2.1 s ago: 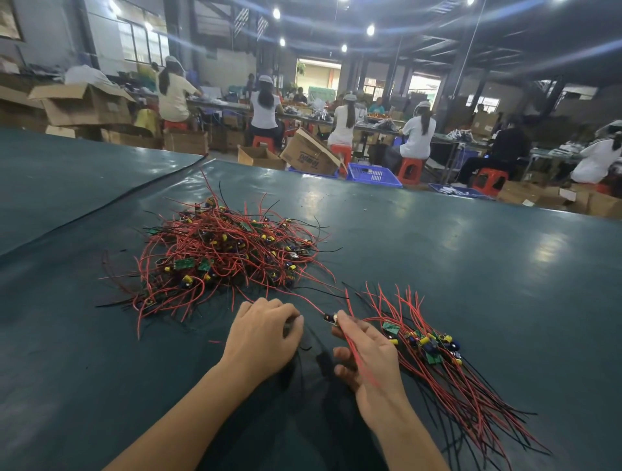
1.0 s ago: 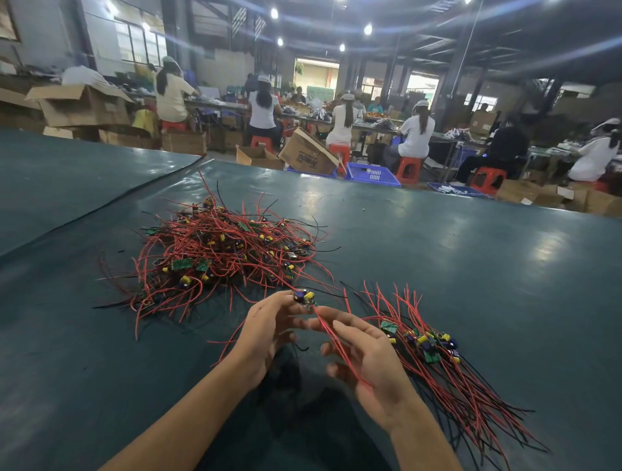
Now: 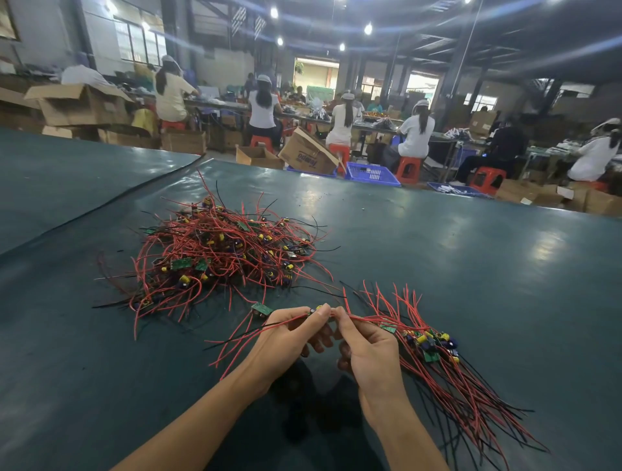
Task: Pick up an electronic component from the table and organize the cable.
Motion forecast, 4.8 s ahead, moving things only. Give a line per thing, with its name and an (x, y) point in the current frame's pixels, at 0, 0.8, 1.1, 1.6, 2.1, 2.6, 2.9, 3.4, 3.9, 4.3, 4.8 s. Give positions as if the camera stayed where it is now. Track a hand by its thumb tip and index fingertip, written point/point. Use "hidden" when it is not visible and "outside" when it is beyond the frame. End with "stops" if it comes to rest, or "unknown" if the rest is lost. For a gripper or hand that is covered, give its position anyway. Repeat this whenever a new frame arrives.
small circuit board with red and black wires: (317, 312) (324, 313) (316, 308) (324, 314) (306, 292) (315, 317) (319, 326) (328, 304) (314, 308) stops
left hand: (333, 303)/(333, 331) (328, 301)/(328, 337) (328, 301)/(327, 332) (333, 309)/(326, 342) (307, 284)/(311, 301) (310, 282)/(320, 335) (322, 293)/(330, 345) (313, 313)/(323, 322) (330, 302)/(326, 319) (329, 301)/(335, 324) (317, 295)/(312, 320)
right hand: (335, 309)/(322, 314) (393, 295)/(382, 297) (331, 302)/(317, 310) (381, 302)/(381, 313) (408, 290)/(391, 302) (325, 306)/(306, 326) (319, 315)/(313, 319) (344, 307)/(339, 314) (335, 307)/(332, 317) (337, 306)/(334, 315) (381, 301)/(382, 306)

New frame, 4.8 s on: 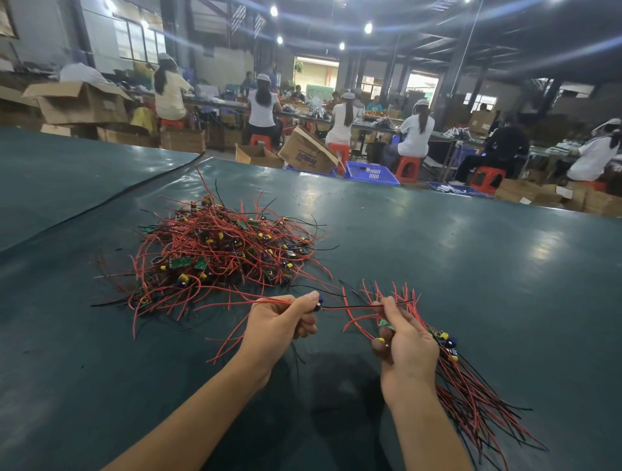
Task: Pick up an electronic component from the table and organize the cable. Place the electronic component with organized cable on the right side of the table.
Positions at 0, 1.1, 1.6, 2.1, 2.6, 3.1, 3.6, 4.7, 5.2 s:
small circuit board with red and black wires: (316, 303) (315, 300) (330, 319) (385, 314) (394, 311) (382, 309) stops
small circuit board with red and black wires: (260, 308) (260, 308) (260, 308) (267, 311) (272, 312) (280, 309) (323, 304) (320, 311) (321, 312)
left hand: (316, 294)/(312, 319) (318, 292)/(314, 323) (332, 299)/(334, 333) (296, 300)/(288, 312) (274, 311)/(275, 302) (280, 310)/(284, 279) (309, 304)/(318, 295) (315, 297)/(321, 308) (312, 296)/(315, 307)
right hand: (381, 300)/(382, 305) (396, 293)/(376, 297) (342, 303)/(315, 335) (392, 302)/(382, 329) (410, 301)/(396, 313) (387, 306)/(376, 308) (322, 315)/(325, 308) (341, 299)/(331, 329) (351, 303)/(345, 311)

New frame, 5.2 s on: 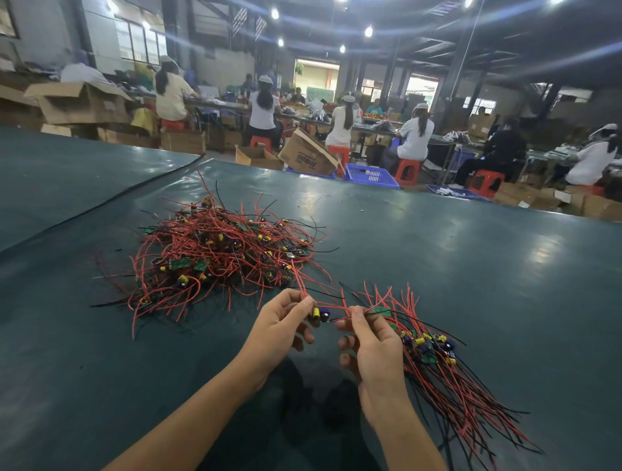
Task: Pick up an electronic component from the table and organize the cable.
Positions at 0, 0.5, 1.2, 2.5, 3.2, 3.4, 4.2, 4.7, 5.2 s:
small circuit board with red and black wires: (320, 315) (323, 326) (322, 318) (328, 312) (311, 294) (302, 294) (321, 321) (333, 311) (326, 312)
left hand: (311, 299)/(314, 309) (334, 318)/(334, 328) (329, 310)/(335, 331) (335, 311)/(337, 337) (314, 294)/(324, 304) (302, 287)/(317, 289) (326, 302)/(332, 322) (345, 310)/(353, 323) (328, 300)/(343, 317)
right hand: (349, 305)/(344, 314) (354, 303)/(337, 321) (337, 310)/(334, 346) (339, 305)/(325, 313) (391, 294)/(375, 302) (394, 291)/(361, 299) (328, 309)/(324, 310) (343, 308)/(335, 316) (339, 309)/(330, 317)

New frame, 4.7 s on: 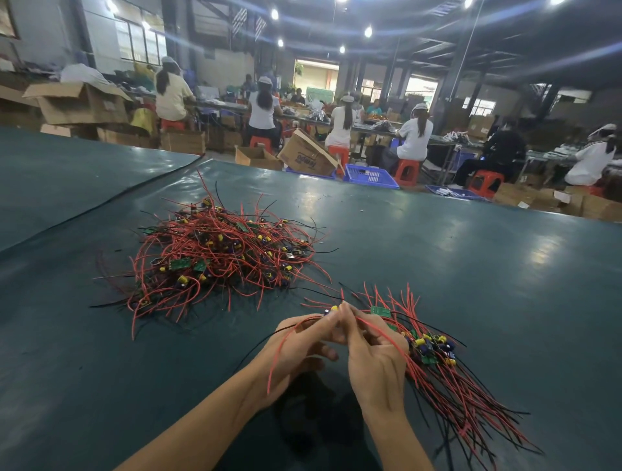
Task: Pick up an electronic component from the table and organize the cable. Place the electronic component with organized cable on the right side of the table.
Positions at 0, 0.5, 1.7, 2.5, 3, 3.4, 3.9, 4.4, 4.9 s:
small circuit board with red and black wires: (332, 312) (325, 312) (336, 317) (346, 323) (333, 315) (338, 319) (395, 314) (395, 317) (382, 333)
left hand: (344, 310)/(352, 323) (328, 300)/(342, 317) (334, 309)/(343, 328) (345, 313)/(351, 337) (339, 315)/(333, 325) (347, 326)/(346, 321) (322, 322)/(326, 318) (274, 312)/(267, 291) (267, 302)/(265, 307)
right hand: (343, 309)/(334, 316) (338, 309)/(329, 317) (417, 296)/(404, 294) (403, 297)/(391, 301) (337, 304)/(321, 321) (341, 303)/(341, 309) (401, 290)/(400, 293) (382, 307)/(394, 300) (360, 314)/(364, 306)

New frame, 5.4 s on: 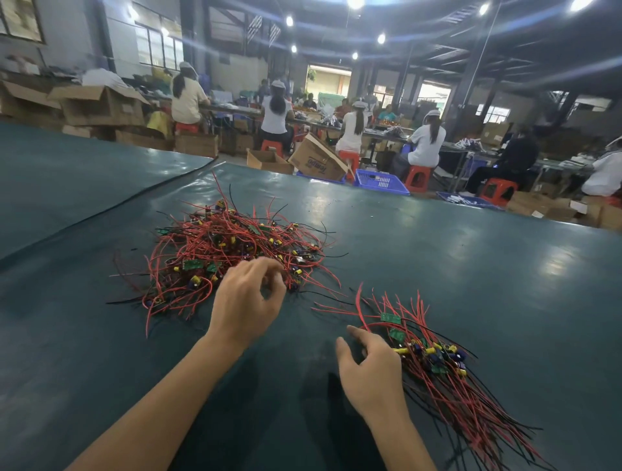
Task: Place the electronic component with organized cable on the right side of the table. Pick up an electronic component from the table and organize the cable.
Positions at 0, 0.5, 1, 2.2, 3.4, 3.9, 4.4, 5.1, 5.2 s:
small circuit board with red and black wires: hidden hidden (272, 262) (333, 323) (334, 323) (332, 322) (326, 327) stops
left hand: (277, 275)/(278, 275) (260, 252)/(256, 222) (279, 258)/(267, 256) (332, 334)/(332, 316) (304, 295)/(309, 305) (334, 303)/(349, 336) (330, 312)/(336, 348) (346, 317)/(341, 348) (345, 321)/(338, 353)
right hand: (339, 336)/(348, 320) (337, 337)/(345, 323) (336, 336)/(342, 321) (339, 310)/(327, 320) (351, 316)/(345, 327) (341, 317)/(333, 323) (390, 311)/(386, 314) (336, 313)/(325, 325) (352, 311)/(344, 316)

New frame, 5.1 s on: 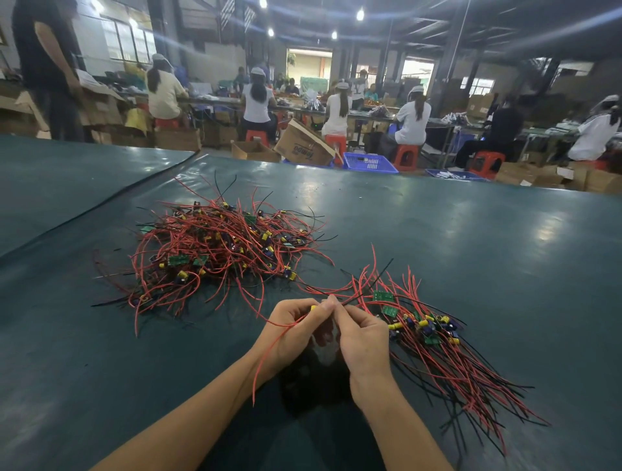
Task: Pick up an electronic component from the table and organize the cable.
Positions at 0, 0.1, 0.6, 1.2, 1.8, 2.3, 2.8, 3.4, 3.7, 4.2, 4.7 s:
small circuit board with red and black wires: (317, 309) (315, 310) (302, 295) (292, 283) (319, 309) (329, 296) (331, 301) (326, 296) (323, 297) (328, 299) (337, 303)
left hand: (335, 297)/(333, 328) (335, 302)/(331, 333) (315, 285)/(314, 314) (292, 272)/(305, 285) (323, 282)/(328, 325) (328, 321)/(328, 317) (336, 300)/(343, 312) (331, 290)/(336, 313) (326, 293)/(334, 310) (333, 294)/(336, 311) (335, 296)/(346, 313)
right hand: (326, 295)/(315, 307) (343, 291)/(334, 297) (385, 284)/(370, 286) (373, 284)/(355, 295) (323, 296)/(309, 308) (334, 293)/(331, 297) (338, 292)/(332, 293) (407, 286)/(408, 286) (403, 280)/(399, 282) (335, 289)/(318, 298) (346, 286)/(338, 298)

